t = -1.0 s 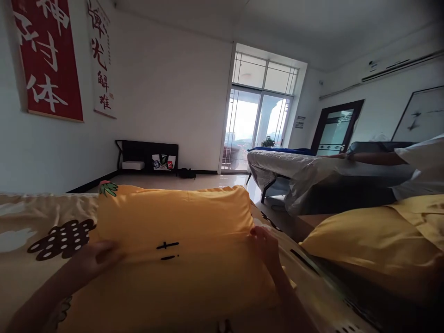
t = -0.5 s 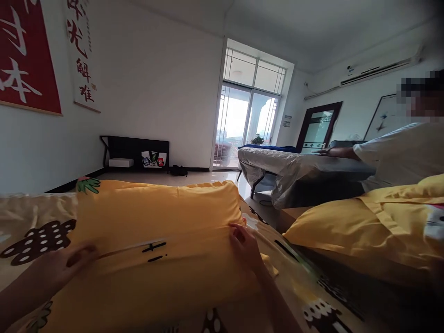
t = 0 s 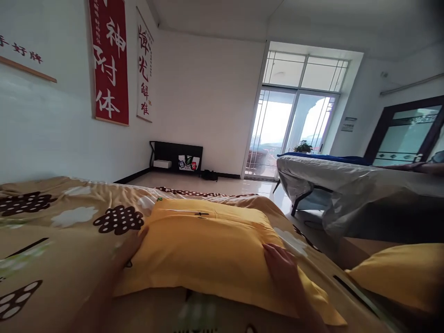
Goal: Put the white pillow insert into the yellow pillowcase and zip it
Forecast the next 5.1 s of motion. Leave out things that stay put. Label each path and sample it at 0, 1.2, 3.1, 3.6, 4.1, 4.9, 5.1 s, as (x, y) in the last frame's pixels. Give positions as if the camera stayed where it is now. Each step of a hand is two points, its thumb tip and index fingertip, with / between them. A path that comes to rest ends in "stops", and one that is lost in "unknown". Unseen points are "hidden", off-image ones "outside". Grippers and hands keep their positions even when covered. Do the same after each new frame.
yellow pillow with rabbit print: (207, 245) (222, 254) (179, 240) (156, 221) (171, 250) (183, 225) (181, 225)
right hand: (267, 253)/(262, 246) (220, 289)/(222, 297) (302, 306)/(304, 318) (238, 261)/(236, 260) (244, 265)/(242, 272) (266, 249)/(261, 251) (254, 250)/(257, 260)

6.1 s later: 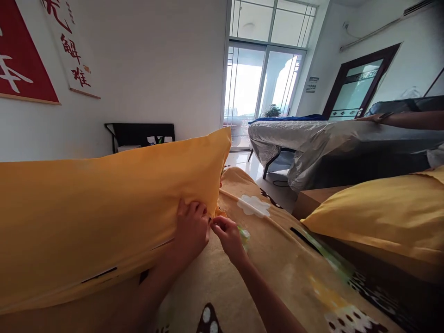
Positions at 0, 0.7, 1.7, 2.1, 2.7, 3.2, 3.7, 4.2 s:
yellow pillow with rabbit print: (118, 222) (116, 221) (117, 216) (120, 219) (124, 219) (122, 212) (108, 211) (113, 209)
left hand: (208, 221)/(208, 223) (208, 221)/(207, 224) (205, 222)/(205, 221) (205, 225)/(205, 223) (207, 228)/(204, 230) (128, 259)/(131, 256) (97, 240)/(103, 246) (99, 240)/(103, 244)
right hand: (212, 224)/(211, 228) (211, 225)/(211, 227) (211, 228)/(207, 229) (215, 220)/(211, 227) (209, 218)/(212, 230) (210, 216)/(211, 229) (207, 195)/(207, 197) (123, 234)/(113, 233)

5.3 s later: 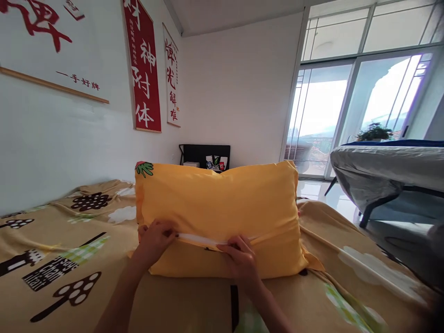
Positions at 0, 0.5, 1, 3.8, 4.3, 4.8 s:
yellow pillow with rabbit print: (219, 220) (220, 223) (221, 223) hidden (241, 253) (261, 327)
left hand: (174, 232)/(173, 239) (153, 231)/(155, 235) (151, 234)/(146, 243) unknown

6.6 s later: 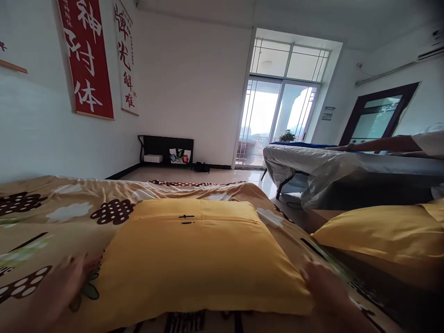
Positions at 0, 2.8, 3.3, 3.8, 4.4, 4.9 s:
yellow pillow with rabbit print: (198, 254) hidden (198, 187) (194, 248) (198, 249) (202, 239)

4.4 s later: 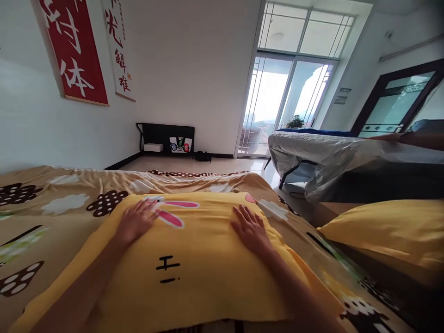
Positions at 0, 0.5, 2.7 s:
yellow pillow with rabbit print: (194, 252) (198, 243) (198, 243)
right hand: (232, 223)/(233, 209) (281, 241)/(279, 227) (258, 194)/(257, 190)

